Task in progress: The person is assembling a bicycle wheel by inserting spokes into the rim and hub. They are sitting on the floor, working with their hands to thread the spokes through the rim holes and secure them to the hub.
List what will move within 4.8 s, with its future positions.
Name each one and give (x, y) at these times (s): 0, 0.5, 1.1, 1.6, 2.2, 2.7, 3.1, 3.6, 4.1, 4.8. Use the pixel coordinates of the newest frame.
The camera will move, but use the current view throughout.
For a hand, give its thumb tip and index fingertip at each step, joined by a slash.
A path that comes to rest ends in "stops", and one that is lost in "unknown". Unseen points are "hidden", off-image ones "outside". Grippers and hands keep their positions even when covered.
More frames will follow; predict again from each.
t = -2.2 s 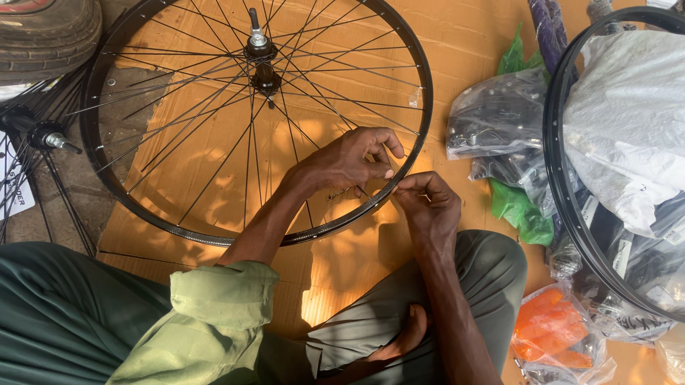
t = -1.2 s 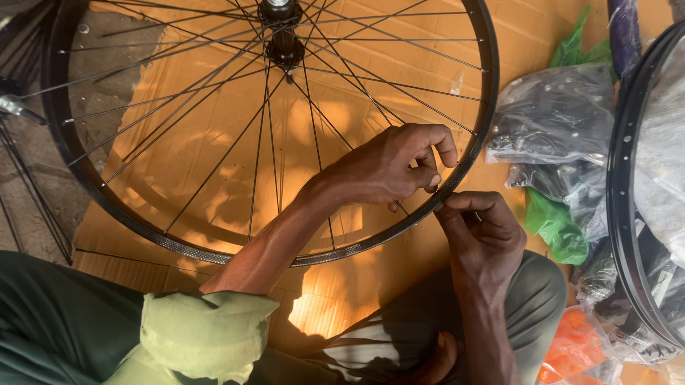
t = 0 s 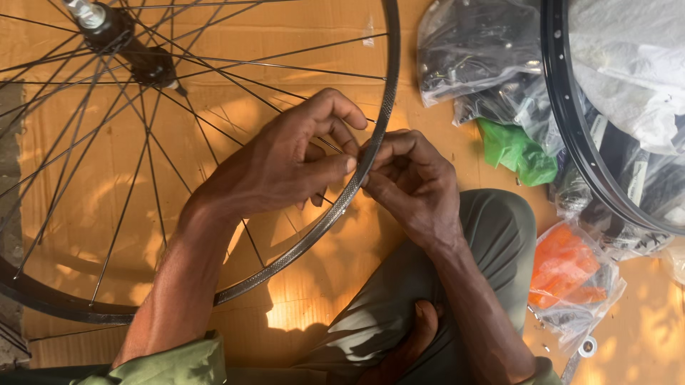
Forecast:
black spoked bicycle wheel with hub: (155, 77) (153, 75) (172, 89) (156, 88) (138, 91) (143, 85) (153, 92) (149, 105) (152, 108) (158, 108)
left hand: (351, 164)/(358, 126) (352, 145)/(360, 118) (359, 151)/(364, 119) (362, 152)/(361, 100) (357, 151)/(357, 96) (352, 153)/(358, 107) (371, 179)/(350, 143) (352, 219)/(337, 213) (355, 220)/(329, 213) (350, 233)/(320, 250)
right hand: (365, 178)/(375, 159) (365, 167)/(368, 153) (373, 173)/(385, 151) (379, 129)/(383, 113) (385, 154)/(376, 151) (380, 146)/(380, 143) (384, 139)/(381, 131) (396, 138)/(396, 124) (392, 145)/(390, 136) (394, 144)/(381, 133)

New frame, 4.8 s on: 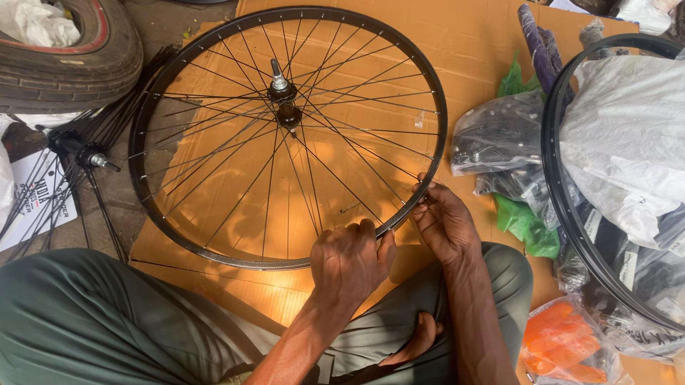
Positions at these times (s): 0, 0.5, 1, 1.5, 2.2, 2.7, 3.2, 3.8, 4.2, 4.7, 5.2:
left hand: (388, 232)/(365, 238) (382, 231)/(366, 243) (311, 154)/(289, 111) (269, 104)/(266, 95) (257, 115)/(254, 103) (268, 110)/(266, 103) (295, 118)/(305, 123) (290, 123)/(292, 133) (278, 128)/(295, 136) (353, 135)/(325, 137) (416, 188)/(400, 195)
right hand: (430, 186)/(422, 177) (430, 188)/(422, 178) (435, 178)/(405, 188) (410, 186)/(418, 179) (414, 190)/(410, 190) (430, 188)/(428, 180) (438, 192)/(442, 186) stops

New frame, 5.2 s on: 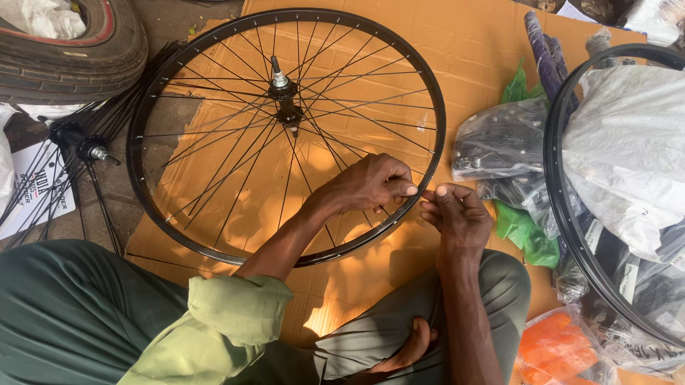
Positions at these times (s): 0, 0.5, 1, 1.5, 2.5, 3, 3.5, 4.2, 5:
left hand: (417, 189)/(401, 196) (410, 193)/(404, 198) (409, 188)/(399, 198) (408, 188)/(400, 198) (402, 193)/(401, 196) (402, 190)/(401, 192) (401, 188)/(399, 191) (409, 177)/(411, 165) (409, 181)/(415, 156)
right hand: (443, 190)/(441, 188) (427, 199)/(432, 189) (416, 202)/(422, 200) (415, 207)/(422, 200) (412, 205)/(413, 199) (416, 199)/(412, 193) (414, 202)/(411, 194) (414, 198)/(415, 190) (511, 309)/(513, 309)

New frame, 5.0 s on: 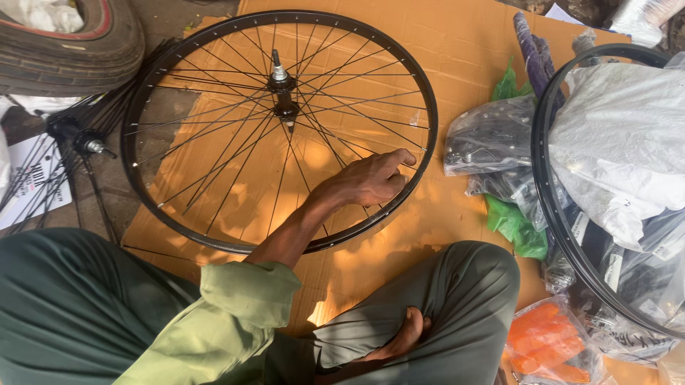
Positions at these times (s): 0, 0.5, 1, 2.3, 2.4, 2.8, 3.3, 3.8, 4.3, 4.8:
left hand: (404, 176)/(410, 153) (402, 179)/(414, 154) (426, 159)/(433, 149) (400, 178)/(405, 171) (400, 179)/(404, 171) (406, 175)/(404, 162) (404, 175)/(412, 158) (403, 177)/(410, 154) (404, 177)/(414, 147) (405, 167)/(404, 149)
right hand: (500, 303)/(502, 304) (500, 295)/(504, 291) (523, 282)/(523, 274) (408, 199)/(414, 194) (406, 198)/(414, 193) (411, 191)/(414, 183) (410, 194)/(409, 187) (414, 199)/(413, 185) (430, 197)/(434, 186) (433, 189)/(433, 188)

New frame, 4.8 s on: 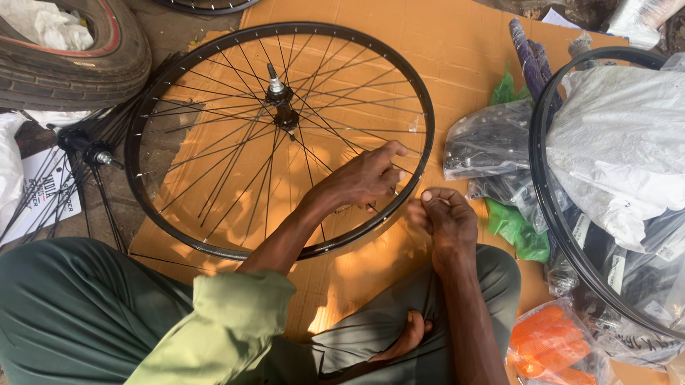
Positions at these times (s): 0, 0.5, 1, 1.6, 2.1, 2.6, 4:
left hand: (398, 175)/(398, 157) (253, 122)/(254, 104) (240, 122)/(249, 101) (247, 120)/(245, 111) (274, 131)/(280, 133) (335, 136)/(326, 149) (397, 202)/(387, 200)
right hand: (427, 196)/(427, 195) (394, 213)/(394, 220) (399, 211)/(398, 219) (408, 204)/(406, 211) (412, 199)/(409, 205) (408, 197)/(404, 201) (419, 190)/(422, 189)

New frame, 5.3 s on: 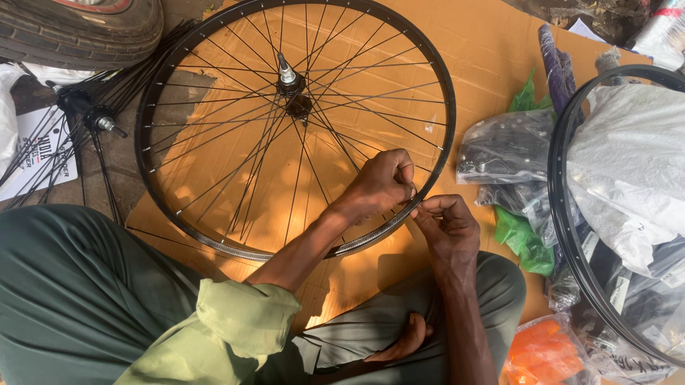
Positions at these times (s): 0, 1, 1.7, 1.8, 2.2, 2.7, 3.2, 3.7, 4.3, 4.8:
black spoked bicycle wheel with hub: (296, 118) (298, 121) (300, 119) (296, 118) (301, 119) (304, 116) (295, 115) (309, 123) (304, 123) (301, 122)
left hand: (411, 192)/(404, 182) (413, 194)/(417, 176) (417, 182)/(422, 171) (420, 181)/(423, 169) (416, 184)/(425, 168) (421, 177)/(426, 161) (428, 161)/(437, 143) (411, 187)/(414, 172) (421, 191)/(419, 190) (422, 189)/(424, 177)
right hand: (415, 211)/(423, 208) (420, 207)/(425, 198) (422, 205)/(424, 196) (425, 204)/(425, 196) (428, 202)/(428, 194) (433, 197)/(434, 188) (527, 366)/(524, 363) (514, 356)/(514, 352) (513, 268)/(515, 258) (434, 207)/(440, 203)

